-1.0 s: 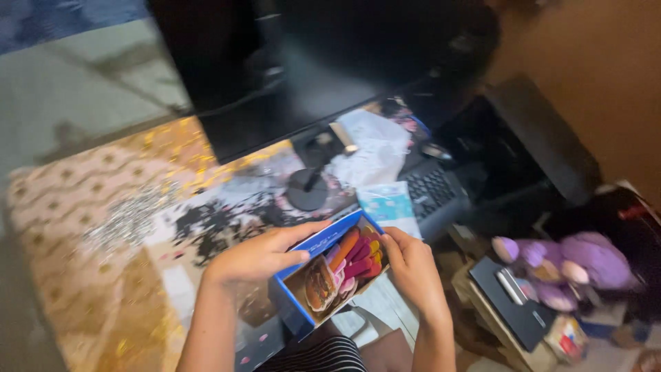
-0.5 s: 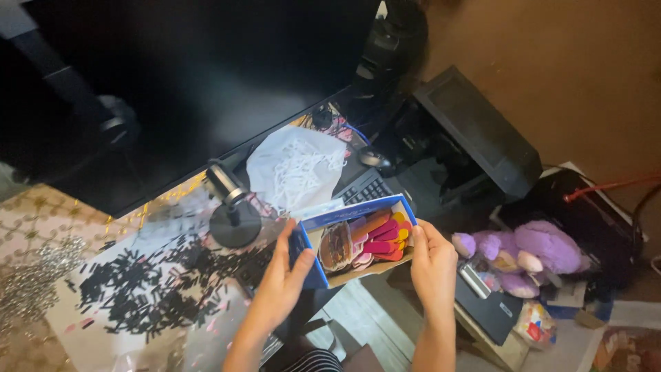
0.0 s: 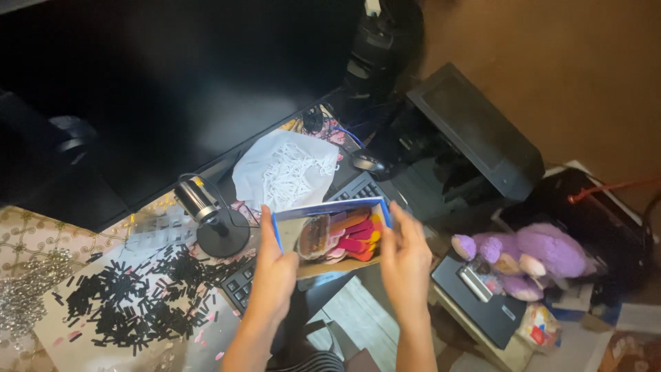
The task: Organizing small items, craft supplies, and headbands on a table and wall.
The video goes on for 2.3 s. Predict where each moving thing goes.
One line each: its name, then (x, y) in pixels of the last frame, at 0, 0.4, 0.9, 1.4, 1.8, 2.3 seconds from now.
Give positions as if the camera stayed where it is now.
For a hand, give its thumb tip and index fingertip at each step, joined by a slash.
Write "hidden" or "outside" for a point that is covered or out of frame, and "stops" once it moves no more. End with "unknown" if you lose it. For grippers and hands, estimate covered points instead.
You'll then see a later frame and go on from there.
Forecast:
blue cardboard box of colorful hair clips: (334, 238) (335, 253) (334, 258) (323, 247) (345, 233) (424, 283)
left hand: (293, 257)/(265, 207) (287, 260)/(279, 203) (282, 259)/(285, 209) (276, 254)/(266, 198) (302, 253)/(274, 202) (387, 284)/(386, 245)
right hand: (388, 228)/(393, 206) (305, 274)/(297, 264) (318, 286)/(329, 281) (388, 246)/(399, 222) (385, 265)/(369, 253) (429, 305)/(420, 297)

